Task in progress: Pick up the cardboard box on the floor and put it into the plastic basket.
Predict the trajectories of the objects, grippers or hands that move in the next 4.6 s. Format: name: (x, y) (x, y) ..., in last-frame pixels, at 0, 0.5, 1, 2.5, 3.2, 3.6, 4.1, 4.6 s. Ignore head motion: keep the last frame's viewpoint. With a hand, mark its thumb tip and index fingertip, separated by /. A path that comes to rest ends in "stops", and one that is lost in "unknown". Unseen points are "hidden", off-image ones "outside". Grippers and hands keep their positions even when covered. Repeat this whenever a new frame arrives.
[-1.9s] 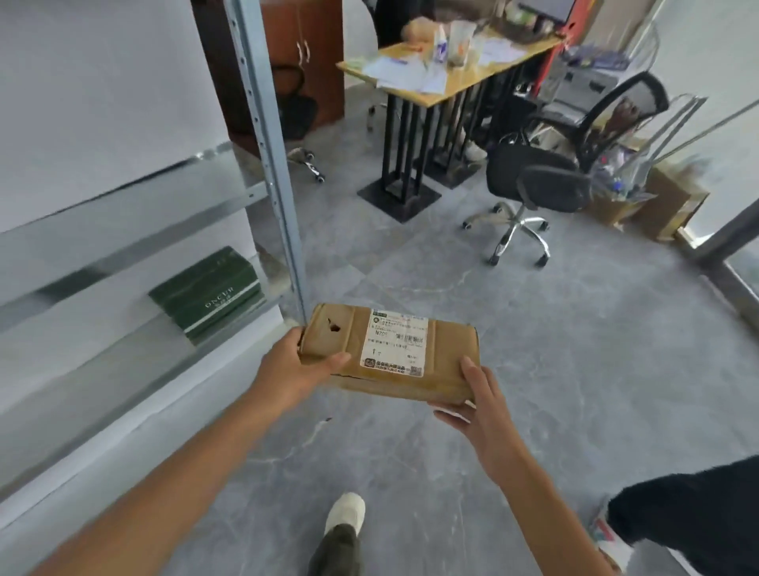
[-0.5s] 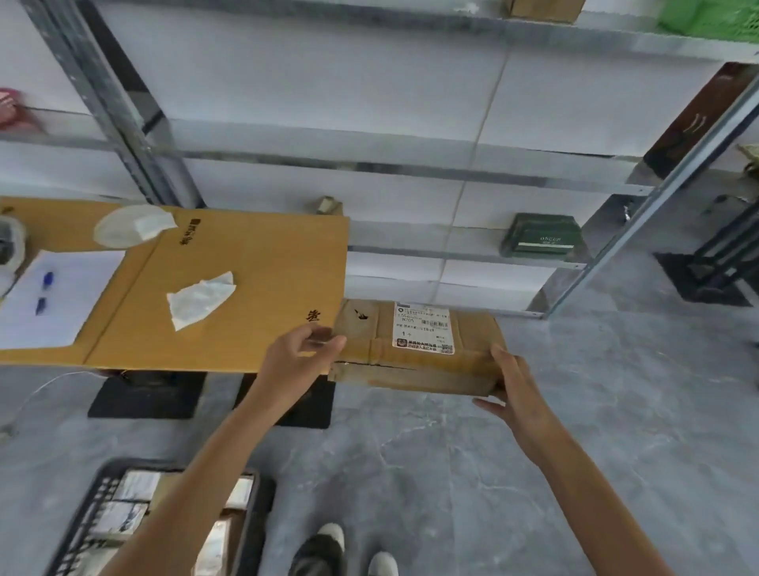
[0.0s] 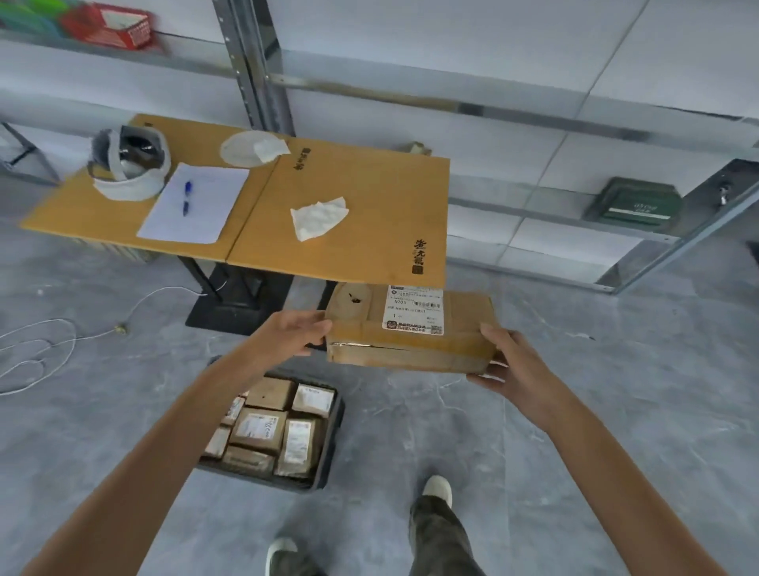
long cardboard box with white label and small hole: (410, 327) (263, 402) (240, 457) (220, 453) (239, 433) (280, 430) (294, 441) (295, 442)
small taped cardboard box with large white label: (298, 445) (298, 445) (298, 445) (290, 447) (310, 416) (318, 395) (323, 403) (319, 408)
left hand: (331, 324)/(337, 318) (186, 429)/(198, 415) (193, 445)/(189, 468) (197, 445)/(199, 437) (220, 442)/(215, 425) (275, 454)/(259, 445) (287, 464)/(274, 456) (287, 463)/(282, 447)
right hand: (477, 327)/(479, 333) (326, 403)/(351, 398) (291, 454)/(302, 464) (286, 442)/(320, 429) (312, 408)/(322, 414) (322, 392)/(322, 402) (329, 400)/(326, 407) (326, 405)/(323, 411)

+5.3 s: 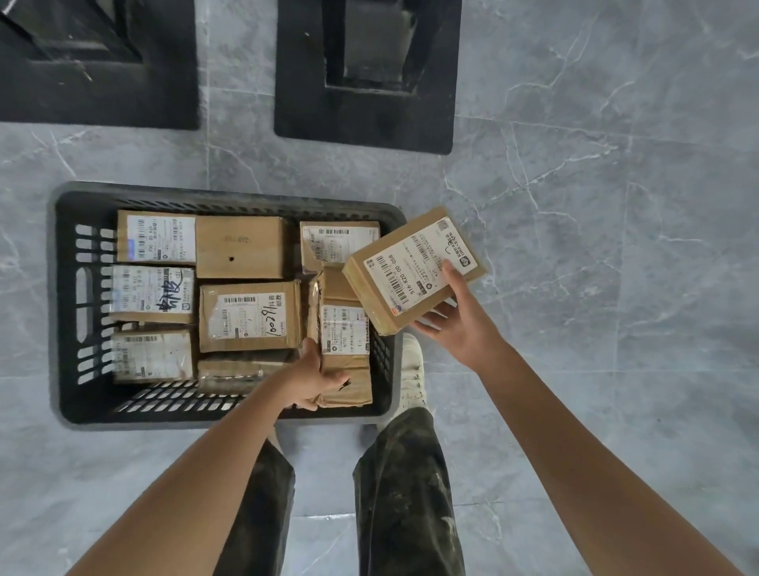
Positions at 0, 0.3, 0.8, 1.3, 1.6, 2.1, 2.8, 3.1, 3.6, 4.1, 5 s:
long cardboard box with white label and small hole: (340, 337) (355, 332) (321, 332) (326, 331) (338, 330) (266, 308) stops
small taped cardboard box with large white label: (414, 270) (419, 268) (362, 258) (366, 241) (360, 244) (330, 325) (320, 335) (329, 322) (312, 349) (310, 351) (312, 355)
left hand: (348, 379)/(325, 347) (341, 372)/(323, 321) (327, 370)/(306, 343) (342, 367)/(327, 344) (345, 366)/(337, 341) (319, 339)/(328, 336) (295, 338)/(302, 344) (289, 346)/(297, 349) (250, 374)/(261, 321) (239, 368)/(243, 334) (255, 353)/(296, 309)
right hand: (440, 267)/(422, 276) (449, 266)/(425, 275) (382, 253)/(382, 256) (391, 239)/(383, 243) (381, 245)/(387, 239) (334, 290)/(367, 268) (281, 324)/(332, 280) (296, 307)/(344, 269) (287, 335)/(330, 290) (294, 331)/(341, 295) (292, 338)/(340, 300)

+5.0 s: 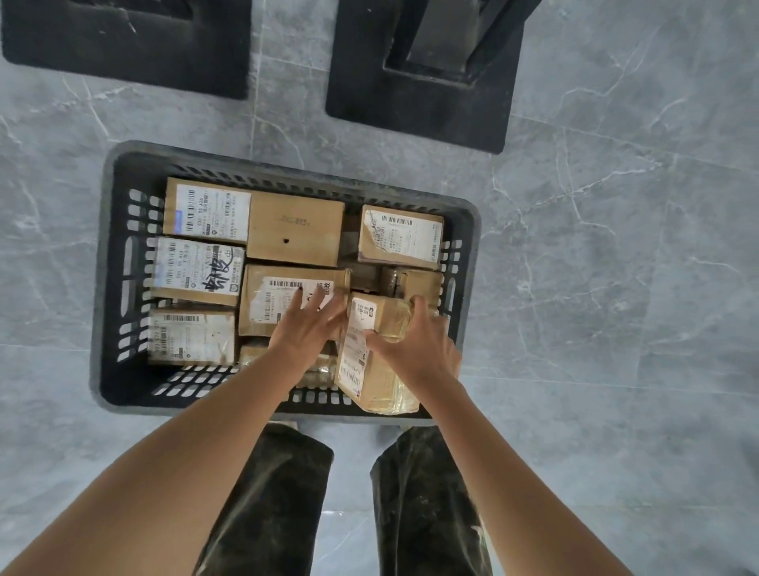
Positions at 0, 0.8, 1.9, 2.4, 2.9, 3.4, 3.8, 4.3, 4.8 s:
small taped cardboard box with large white label: (377, 353) (373, 323) (370, 316) (365, 312) (368, 315) (367, 312) (370, 317) (373, 316) (378, 315)
left hand: (308, 344)/(352, 302) (312, 341)/(349, 298) (257, 412)/(270, 387) (247, 397)/(251, 401) (262, 374)/(272, 361) (292, 351)/(304, 341) (350, 367)/(369, 308) (354, 341)/(405, 298) (368, 328)/(397, 305)
right hand: (360, 333)/(406, 297) (349, 297)/(390, 270) (351, 370)/(369, 292) (371, 366)/(360, 305) (374, 366)/(362, 304) (367, 348)/(381, 337) (368, 358)/(380, 335) (373, 355)/(380, 339) (404, 328)/(410, 319)

